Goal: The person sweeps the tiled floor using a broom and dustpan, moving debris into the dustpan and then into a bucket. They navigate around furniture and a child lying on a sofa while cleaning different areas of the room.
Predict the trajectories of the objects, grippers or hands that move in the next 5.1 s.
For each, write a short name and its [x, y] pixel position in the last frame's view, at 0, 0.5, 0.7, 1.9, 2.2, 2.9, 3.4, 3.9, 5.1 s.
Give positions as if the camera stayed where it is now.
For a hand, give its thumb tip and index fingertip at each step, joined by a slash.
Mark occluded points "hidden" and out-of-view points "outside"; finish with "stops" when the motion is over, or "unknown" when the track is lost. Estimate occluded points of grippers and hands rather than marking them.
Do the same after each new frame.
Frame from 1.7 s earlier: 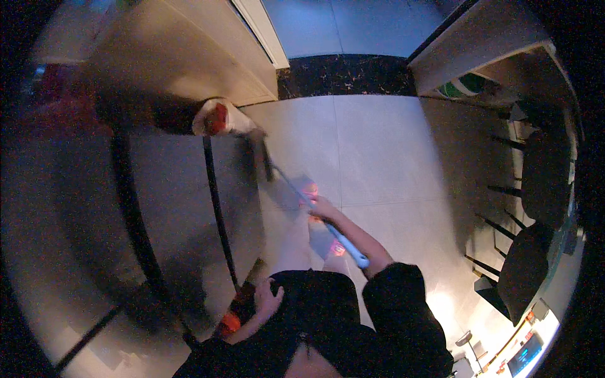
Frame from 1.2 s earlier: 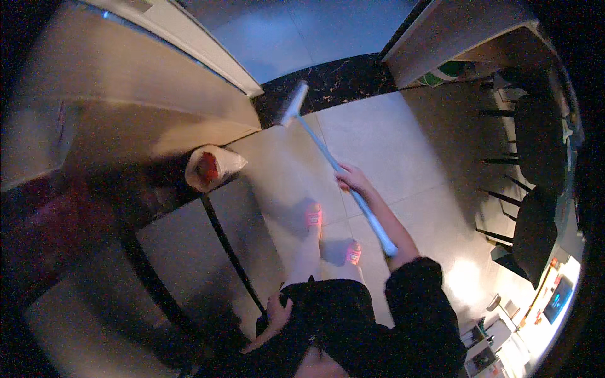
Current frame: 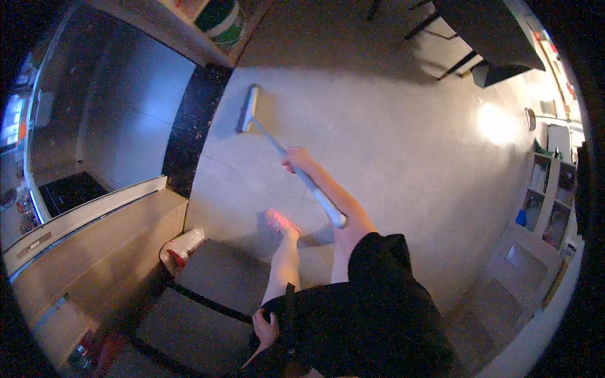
white and grey long-handled broom: [276, 146] [385, 194] [334, 205] [429, 196] [407, 171] [324, 110] [294, 55] [399, 135] [443, 180]
left hand: [273, 315]/[264, 312] [288, 306]/[278, 303] [291, 306]/[281, 302] [322, 297]/[312, 288] [310, 281]/[298, 273] [266, 256]/[258, 249] [255, 246]/[249, 242] [250, 232]/[244, 226] [305, 236]/[297, 230]
right hand: [287, 165]/[288, 162] [396, 230]/[395, 218] [347, 235]/[346, 222] [432, 220]/[432, 210] [416, 206]/[415, 190] [336, 135]/[337, 127] [296, 66]/[295, 63] [401, 155]/[400, 153] [444, 207]/[442, 205]

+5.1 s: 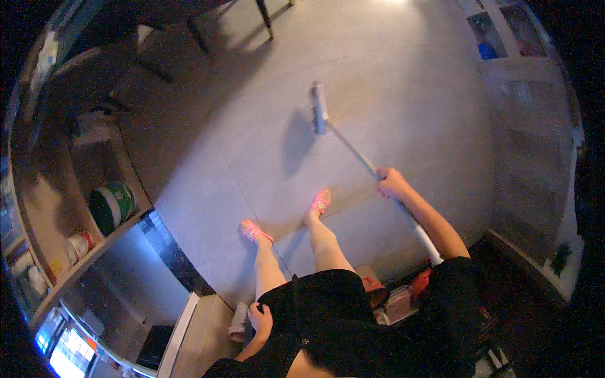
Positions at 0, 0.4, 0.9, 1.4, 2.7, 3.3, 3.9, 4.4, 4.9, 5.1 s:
white and grey long-handled broom: [357, 153] [330, 185] [304, 197] [329, 166] [361, 165] [388, 161] [369, 146] [405, 39] [416, 71] [431, 50]
left hand: [266, 305]/[258, 303] [275, 300]/[266, 296] [275, 303]/[266, 300] [276, 318]/[267, 311] [280, 295]/[276, 290] [351, 246]/[351, 251] [365, 129]/[361, 129] [400, 42]/[399, 46] [411, 59]/[414, 64] [452, 74]/[450, 76]
right hand: [378, 185]/[376, 180] [352, 205]/[344, 193] [342, 226]/[334, 210] [354, 198]/[351, 182] [383, 196]/[379, 184] [398, 201]/[398, 190] [343, 143]/[344, 143] [368, 57]/[366, 60] [376, 78]/[375, 80] [403, 69]/[401, 73]

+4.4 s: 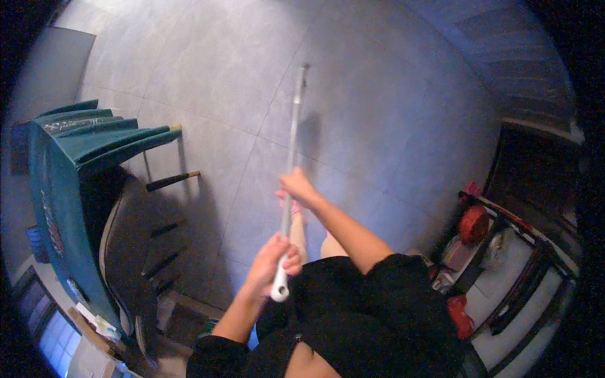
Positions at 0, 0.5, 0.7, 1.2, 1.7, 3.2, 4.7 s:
white and grey long-handled broom: [293, 146] [331, 137] [327, 102] [357, 90] [349, 58] [288, 186] [223, 78]
left hand: [286, 239]/[288, 238] [310, 198]/[316, 199] [355, 190]/[355, 191] [356, 117]/[360, 121] [350, 84]/[351, 86] [385, 174]/[373, 180] [373, 143]/[366, 151]
right hand: [283, 180]/[284, 181] [307, 162]/[308, 162] [320, 142]/[322, 140] [338, 125]/[340, 124] [336, 97]/[337, 101] [304, 172]/[303, 173] [250, 57]/[241, 62]

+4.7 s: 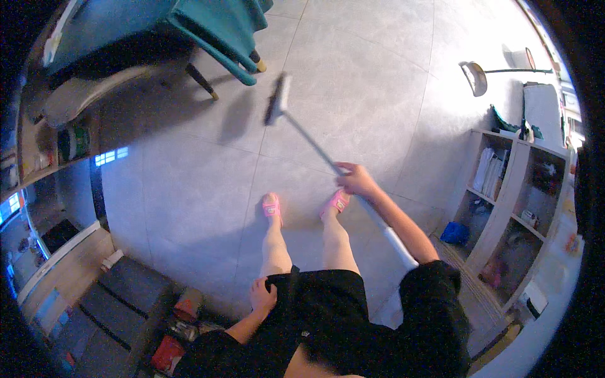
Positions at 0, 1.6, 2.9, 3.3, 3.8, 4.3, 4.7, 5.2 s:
white and grey long-handled broom: [317, 148] [372, 185] [415, 241] [442, 175] [440, 132] [474, 145] [473, 121] [502, 166]
left hand: [273, 285]/[267, 279] [284, 283]/[278, 279] [425, 254]/[426, 258] [449, 207]/[445, 208] [452, 130]/[450, 131] [479, 152]/[479, 157] [491, 138]/[492, 144] [512, 185]/[511, 192]
right hand: [338, 180]/[334, 165] [393, 218]/[386, 203] [385, 234]/[385, 237] [405, 173]/[401, 175] [399, 128]/[398, 130] [437, 148]/[434, 149] [443, 127]/[442, 129] [486, 177]/[483, 179]

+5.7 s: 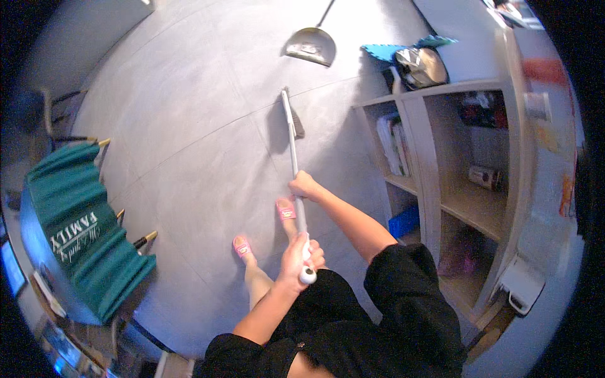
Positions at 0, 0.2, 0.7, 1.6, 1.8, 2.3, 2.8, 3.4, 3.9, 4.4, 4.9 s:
white and grey long-handled broom: [294, 161] [288, 161] [234, 252] [213, 231] [204, 234] [227, 211] [261, 163] [292, 167] [280, 104] [274, 74] [204, 153]
left hand: [307, 235]/[310, 237] [316, 263]/[320, 255] outside outside [187, 346]/[183, 345] [307, 331]/[284, 321] [320, 319]/[294, 309] [326, 298]/[301, 295] [333, 288]/[307, 288] [329, 279]/[299, 269] [288, 260]/[259, 245]
right hand: [297, 184]/[298, 185] [302, 193]/[305, 177] [259, 265]/[254, 252] [238, 245]/[234, 231] [223, 241]/[221, 230] [259, 231]/[253, 212] [285, 170]/[278, 160] [324, 165]/[311, 162] [317, 106]/[304, 102] [303, 80]/[294, 76] [226, 153]/[222, 150]

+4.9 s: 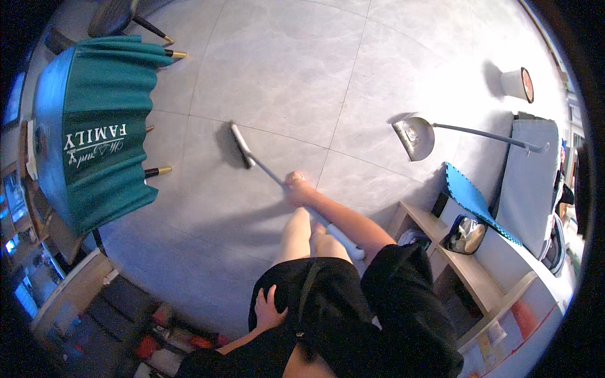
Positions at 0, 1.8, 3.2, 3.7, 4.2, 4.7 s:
white and grey long-handled broom: [274, 178] [423, 112] [439, 221] [426, 214] [424, 171] [445, 169]
white long-handled dustpan: [415, 137] [415, 137] [414, 109] [369, 101] [348, 99] [329, 65]
left hand: [288, 307]/[274, 285] [341, 233]/[333, 237] [494, 100]/[491, 97] [449, 53]/[443, 53] [385, 2]/[379, 8] outside
right hand: [293, 196]/[290, 186] [436, 146]/[429, 132] [425, 235]/[429, 234] [412, 227]/[416, 227] [407, 171]/[415, 176] [437, 170]/[439, 171]

